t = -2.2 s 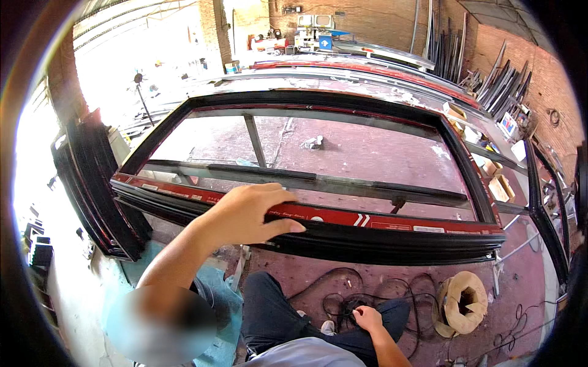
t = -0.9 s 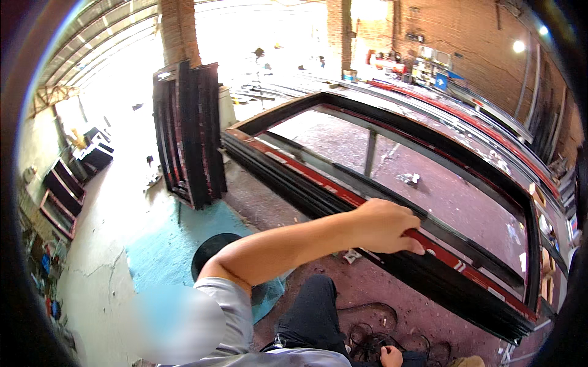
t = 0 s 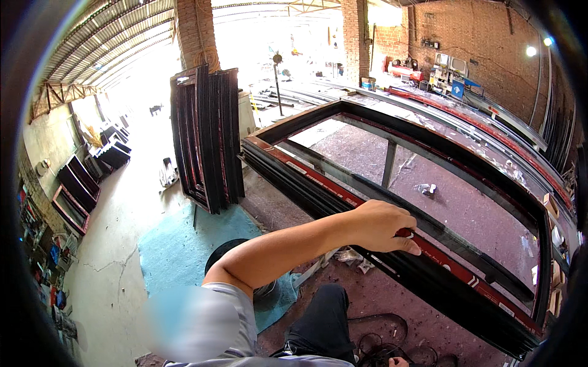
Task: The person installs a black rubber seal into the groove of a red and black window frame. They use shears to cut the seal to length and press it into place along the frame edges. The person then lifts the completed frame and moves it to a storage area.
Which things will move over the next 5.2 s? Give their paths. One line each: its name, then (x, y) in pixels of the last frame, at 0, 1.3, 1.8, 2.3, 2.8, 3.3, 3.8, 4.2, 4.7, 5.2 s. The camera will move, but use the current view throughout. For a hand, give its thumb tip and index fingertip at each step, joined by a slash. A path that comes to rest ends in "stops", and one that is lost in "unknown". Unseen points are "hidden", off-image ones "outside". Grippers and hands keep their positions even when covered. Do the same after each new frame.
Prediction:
left hand: (415, 256)/(407, 232) (384, 236)/(379, 211) (378, 230)/(372, 207) (368, 223)/(360, 198) (353, 213)/(346, 187) (357, 219)/(353, 195) (341, 206)/(341, 186) (328, 196)/(325, 177) (337, 201)/(325, 179) (327, 195)/(320, 176)

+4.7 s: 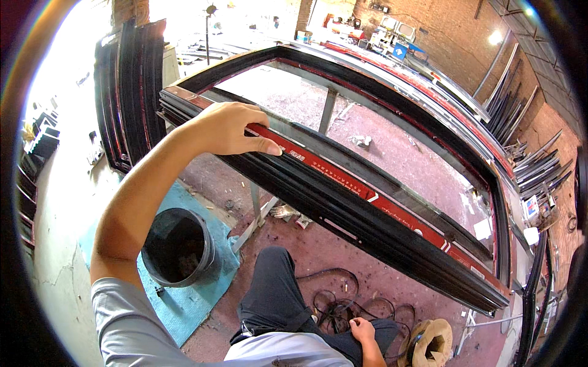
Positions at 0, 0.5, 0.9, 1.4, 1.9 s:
left hand: (275, 155)/(258, 129) (261, 148)/(251, 126) (254, 145)/(248, 123) (248, 140)/(243, 121) (236, 135)/(237, 115)

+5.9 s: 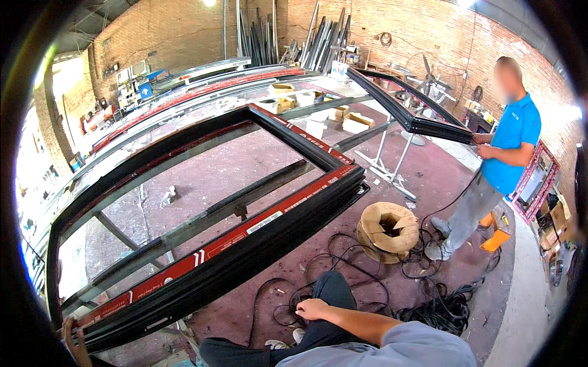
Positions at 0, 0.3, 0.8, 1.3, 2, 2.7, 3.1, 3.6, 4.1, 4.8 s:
red and black window frame: (198, 216) (198, 216) (129, 259) (126, 255) (140, 235) (159, 215) (160, 228) (160, 265) (164, 271) (150, 297)
left hand: (76, 330)/(67, 319) (98, 320)/(87, 306) (170, 275)/(150, 265) (175, 272)/(153, 262) (167, 256)/(145, 246) (124, 247)/(120, 246) (103, 263)/(112, 263) outside/(178, 352) outside outside
right hand: (296, 313)/(298, 310) (294, 296)/(293, 297) (356, 193)/(348, 194) unknown

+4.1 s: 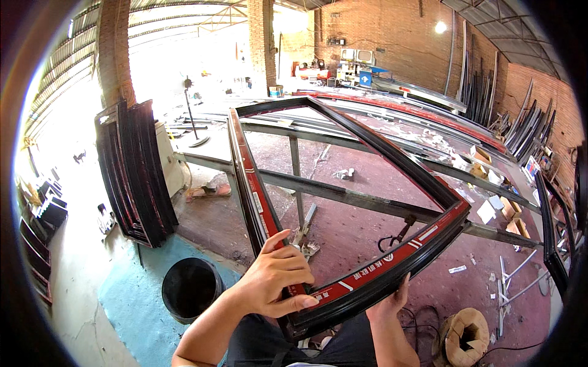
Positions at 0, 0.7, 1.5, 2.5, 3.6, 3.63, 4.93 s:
red and black window frame: (335, 206) (305, 209) (323, 221) stops
black rubber seal strip: (418, 330) (418, 330) (418, 330) (418, 330) (360, 337) (360, 334) (442, 338)
left hand: (315, 302)/(306, 284) (229, 286)/(243, 275) (187, 282)/(194, 247) (262, 314)/(256, 301) (252, 312)/(252, 297) (251, 312)/(251, 297) (345, 319)/(348, 303)
right hand: (408, 278)/(391, 257) (351, 302)/(338, 273) (394, 260)/(395, 257) (368, 301)/(369, 300) (346, 344)/(349, 344) (346, 342)/(349, 341) (441, 326)/(432, 329)

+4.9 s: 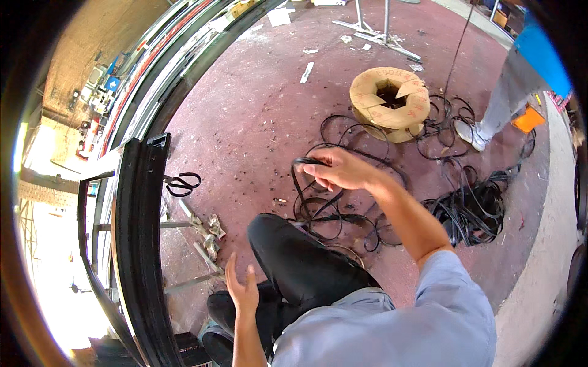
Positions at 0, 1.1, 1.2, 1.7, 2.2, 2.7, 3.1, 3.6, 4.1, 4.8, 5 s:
black rubber seal strip: (312, 188) (231, 214) (233, 231) (221, 323) (233, 302) (232, 307) (227, 332) (225, 329) (231, 318) (225, 338) (230, 338)
black-handled shears: (180, 184) (180, 184) (180, 184) (180, 184) (180, 184) (180, 184) (180, 184) (179, 177) (207, 230) (268, 311) (267, 316)
left hand: (249, 268)/(233, 256) (216, 302)/(221, 300) (228, 307)/(230, 306) (255, 312)/(255, 309) (251, 327)/(242, 323) (250, 329)/(242, 325) (267, 328)/(264, 322) (253, 320)/(259, 317) (239, 312)/(248, 310) (239, 320)/(247, 313) (243, 320)/(247, 314)
right hand: (303, 170)/(304, 179) (358, 58)/(364, 72) (346, 88)/(356, 100) (255, 312)/(252, 305) (270, 261)/(273, 254) (259, 249)/(258, 239) (204, 211)/(203, 199) (188, 193)/(192, 183) (238, 220)/(246, 214) (271, 316)/(289, 311) (268, 322)/(287, 313)

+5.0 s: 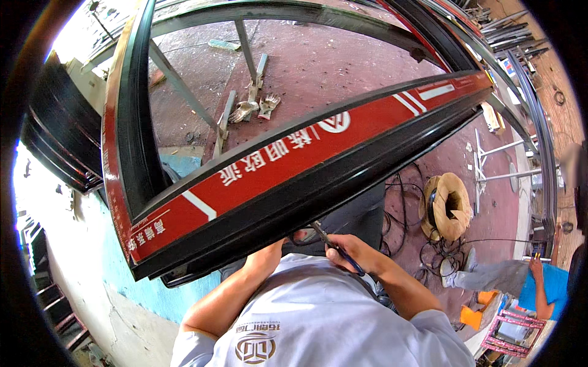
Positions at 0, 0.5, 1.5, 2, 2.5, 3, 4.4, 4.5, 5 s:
black rubber seal strip: (303, 241) (312, 246) (312, 251) (312, 252) (312, 251) (313, 251) (406, 204) (412, 198) (302, 234)
black-handled shears: (335, 248) (339, 253) (337, 256) (338, 256) (336, 256) (339, 256) hidden hidden (390, 92)
left hand: (281, 221)/(289, 220) (284, 226)/(293, 227) (277, 236)/(286, 236) (276, 237)/(284, 237) (280, 235)/(288, 235) (282, 234)/(289, 233) (279, 227)/(283, 225) (283, 224)/(287, 223) (284, 227)/(286, 223)
right hand: (322, 252)/(332, 256) (319, 251)/(333, 255) (318, 257)/(329, 259) (317, 256)/(329, 262) (318, 259)/(329, 259) (318, 257)/(334, 260) (342, 187)/(343, 182) (350, 167)/(350, 158) (373, 114)/(378, 103)

